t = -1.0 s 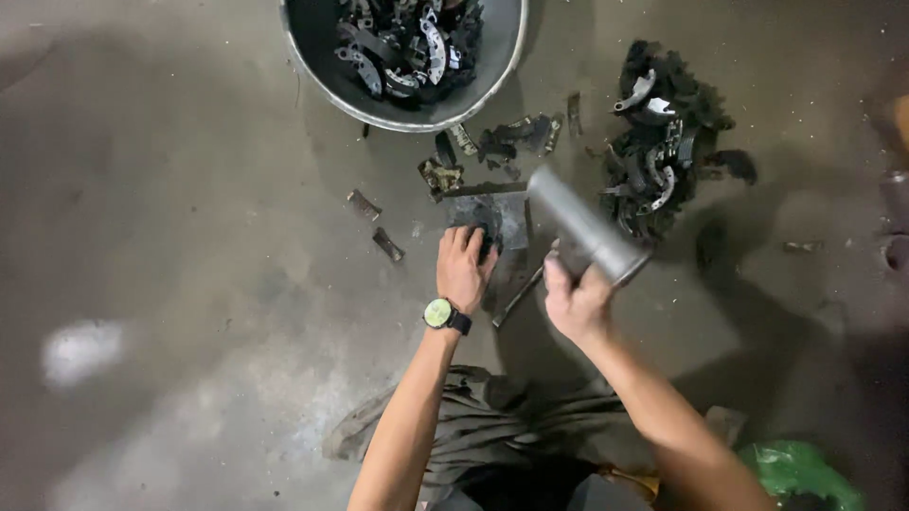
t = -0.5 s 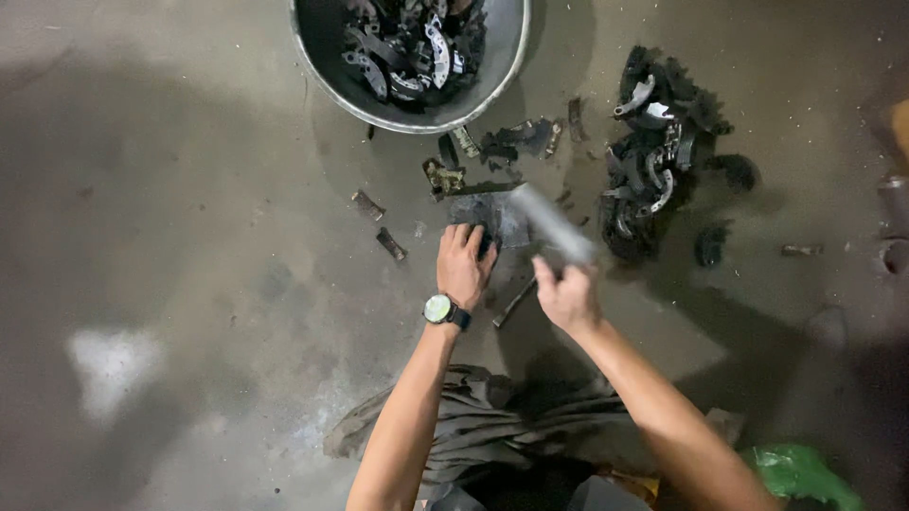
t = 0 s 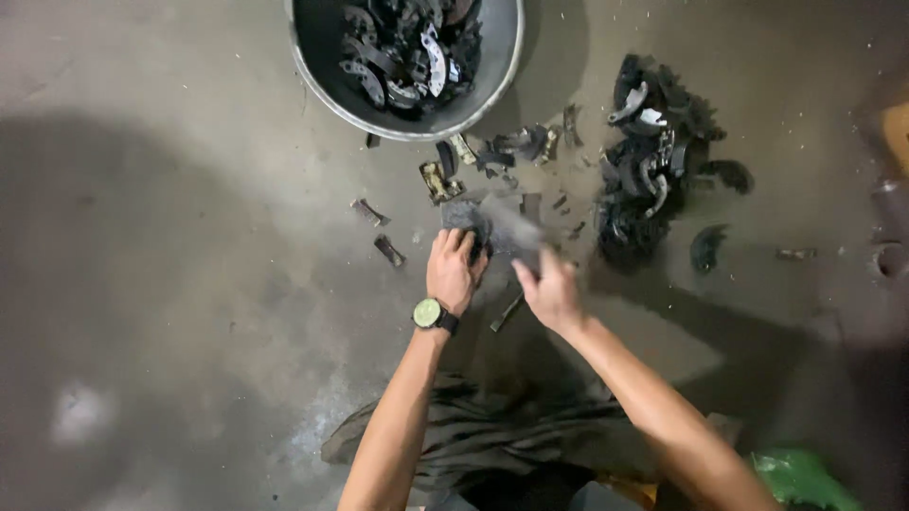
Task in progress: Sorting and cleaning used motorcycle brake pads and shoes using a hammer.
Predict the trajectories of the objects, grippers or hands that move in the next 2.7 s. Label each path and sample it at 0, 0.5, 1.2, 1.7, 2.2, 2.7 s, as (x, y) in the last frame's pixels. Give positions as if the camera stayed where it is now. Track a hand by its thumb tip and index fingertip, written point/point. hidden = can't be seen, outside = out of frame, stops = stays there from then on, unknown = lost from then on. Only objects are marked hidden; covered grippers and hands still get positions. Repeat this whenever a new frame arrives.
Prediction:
metal hammer: (518, 238) (506, 219) (539, 187) (541, 227) (634, 321) (666, 354)
left hand: (482, 257)/(473, 236) (481, 256)/(473, 235) (483, 256)/(476, 239) (484, 258)/(475, 240) (479, 273)/(475, 253) (569, 471)/(565, 422)
right hand: (516, 253)/(526, 253) (512, 239)/(524, 239) (534, 226)/(548, 227) (540, 256)/(554, 259) (642, 346)/(660, 326) (682, 455)/(659, 392)

